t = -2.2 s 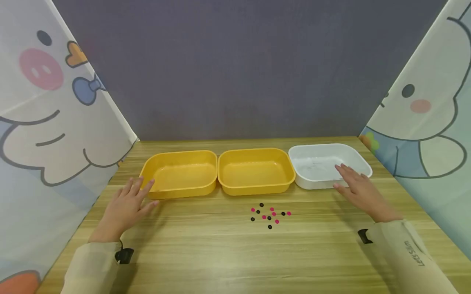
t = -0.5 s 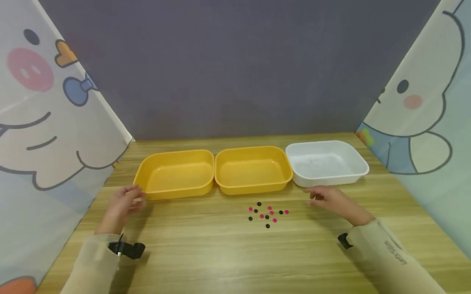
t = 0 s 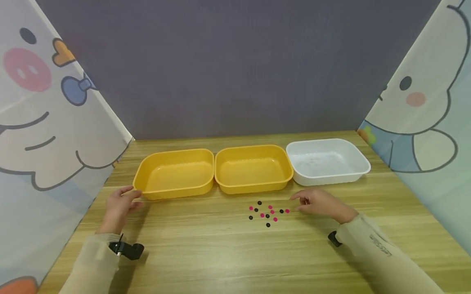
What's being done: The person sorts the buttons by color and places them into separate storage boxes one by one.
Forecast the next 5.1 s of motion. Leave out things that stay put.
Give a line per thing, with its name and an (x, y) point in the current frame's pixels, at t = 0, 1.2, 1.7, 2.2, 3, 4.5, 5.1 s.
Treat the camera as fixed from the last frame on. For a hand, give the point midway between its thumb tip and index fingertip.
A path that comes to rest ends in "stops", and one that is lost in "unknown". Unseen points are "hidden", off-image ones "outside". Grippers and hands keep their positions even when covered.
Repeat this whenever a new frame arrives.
right hand: (295, 209) (275, 226) (272, 227) (271, 229) (270, 229) (276, 231) (274, 227)

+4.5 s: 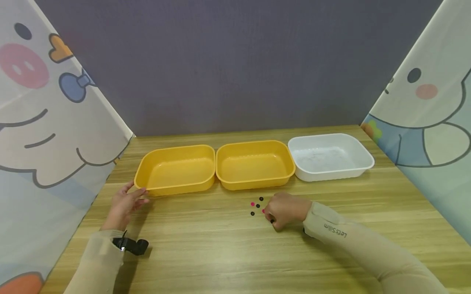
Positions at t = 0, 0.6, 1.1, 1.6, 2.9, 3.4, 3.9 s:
small black button: (272, 221) hidden hidden (379, 195) stops
right hand: (278, 228) (276, 224) (322, 199) (392, 198) (388, 201) unknown

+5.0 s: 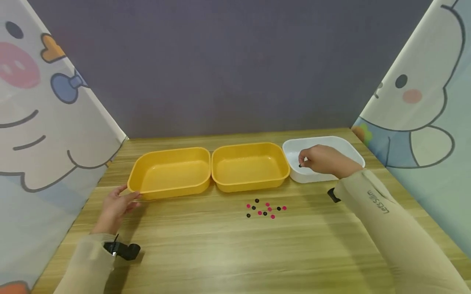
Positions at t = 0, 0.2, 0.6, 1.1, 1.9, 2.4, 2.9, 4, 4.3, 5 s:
small black button: (300, 166) (281, 164) (250, 162) (221, 161) (195, 167) (193, 177) hidden hidden hidden hidden
right hand: (305, 167) (285, 165) (253, 164) (221, 161) (193, 168) (192, 178) (193, 174) (251, 200) (262, 205) (275, 215)

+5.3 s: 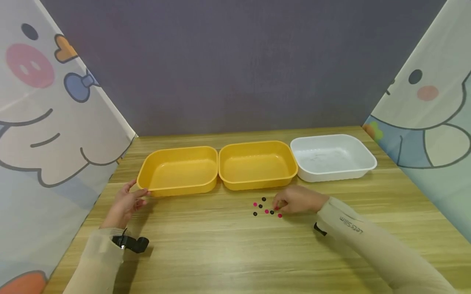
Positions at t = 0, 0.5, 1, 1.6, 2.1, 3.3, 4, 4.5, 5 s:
small black button: (255, 214) (255, 214) (255, 214) (254, 213) (254, 213) (250, 211) (234, 199) (211, 171) (204, 165)
right hand: (279, 214) (261, 216) (258, 219) (259, 218) (260, 216) (252, 217) (236, 203) (213, 175) (205, 169)

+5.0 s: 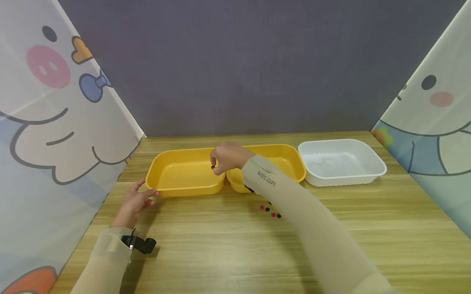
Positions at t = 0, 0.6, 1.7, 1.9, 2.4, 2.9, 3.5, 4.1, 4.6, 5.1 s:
small black button: (213, 167) (210, 172) (211, 177) hidden hidden hidden hidden hidden hidden hidden
right hand: (213, 171) (210, 175) (211, 180) (210, 179) (225, 179) (235, 189) (246, 198) (259, 210) (279, 214) (295, 214)

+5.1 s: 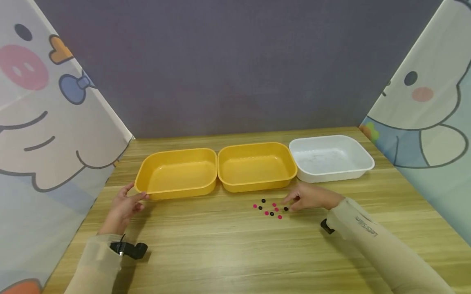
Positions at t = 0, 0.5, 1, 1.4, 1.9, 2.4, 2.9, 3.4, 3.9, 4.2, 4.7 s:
small black button: (286, 209) (286, 209) (286, 209) (286, 209) (285, 209) (286, 208) (287, 208) (285, 208) (286, 209) (284, 206) (272, 200)
right hand: (288, 212) (290, 213) (288, 215) (289, 214) (288, 214) (289, 213) (293, 213) (291, 213) (291, 213) (288, 209) (276, 202)

